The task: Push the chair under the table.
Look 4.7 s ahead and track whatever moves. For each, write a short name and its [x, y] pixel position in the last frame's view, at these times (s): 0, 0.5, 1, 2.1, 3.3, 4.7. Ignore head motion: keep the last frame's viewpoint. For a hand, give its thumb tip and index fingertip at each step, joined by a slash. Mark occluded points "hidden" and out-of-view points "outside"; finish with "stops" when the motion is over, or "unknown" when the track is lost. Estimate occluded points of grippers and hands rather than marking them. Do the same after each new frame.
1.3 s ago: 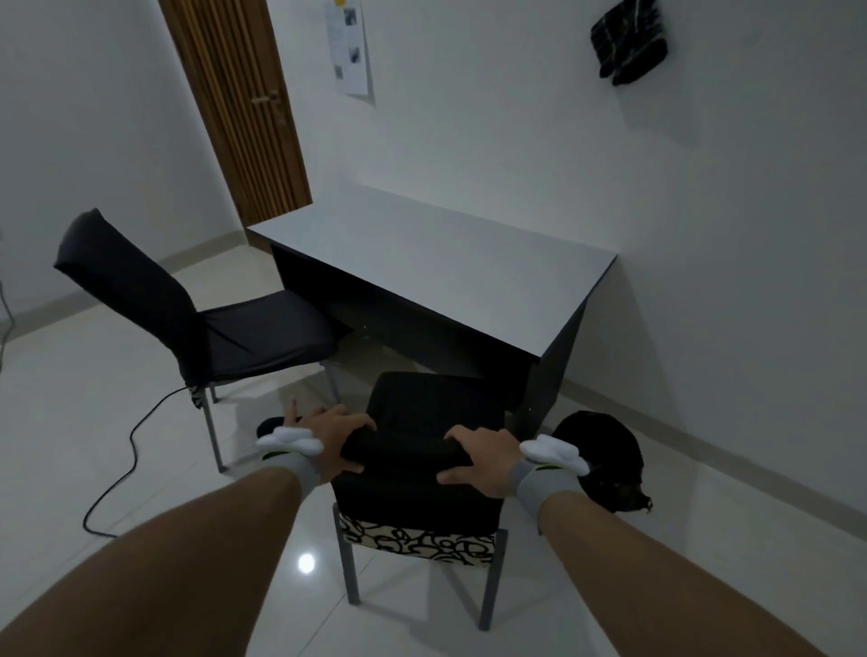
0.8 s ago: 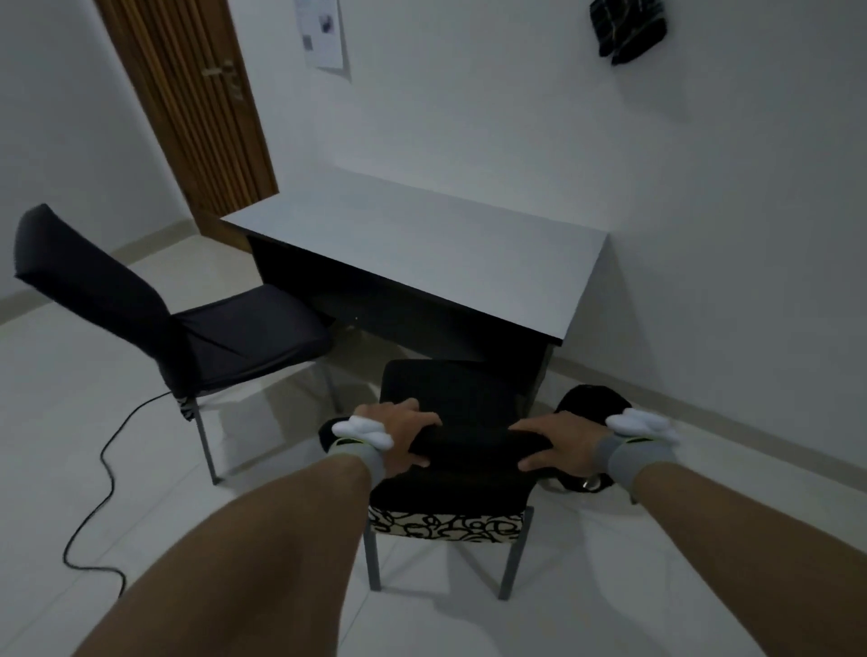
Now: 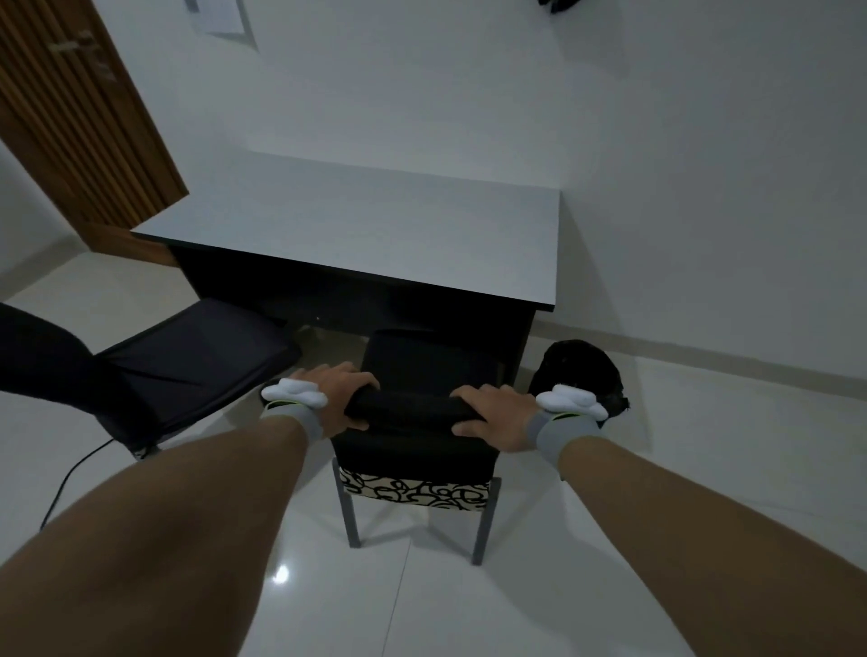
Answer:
black chair with patterned trim: [420, 433] [403, 425] [402, 433] stops
dark gray covered chair: [142, 379] [142, 379] [142, 379] [142, 379] [50, 361] outside
left hand: [369, 424]/[378, 392] [325, 407]/[336, 367] [279, 335]/[260, 293] outside outside [14, 175]/[25, 206]
right hand: [449, 421]/[450, 394] [392, 415]/[400, 387] [322, 320]/[344, 319] outside outside [47, 184]/[41, 210]

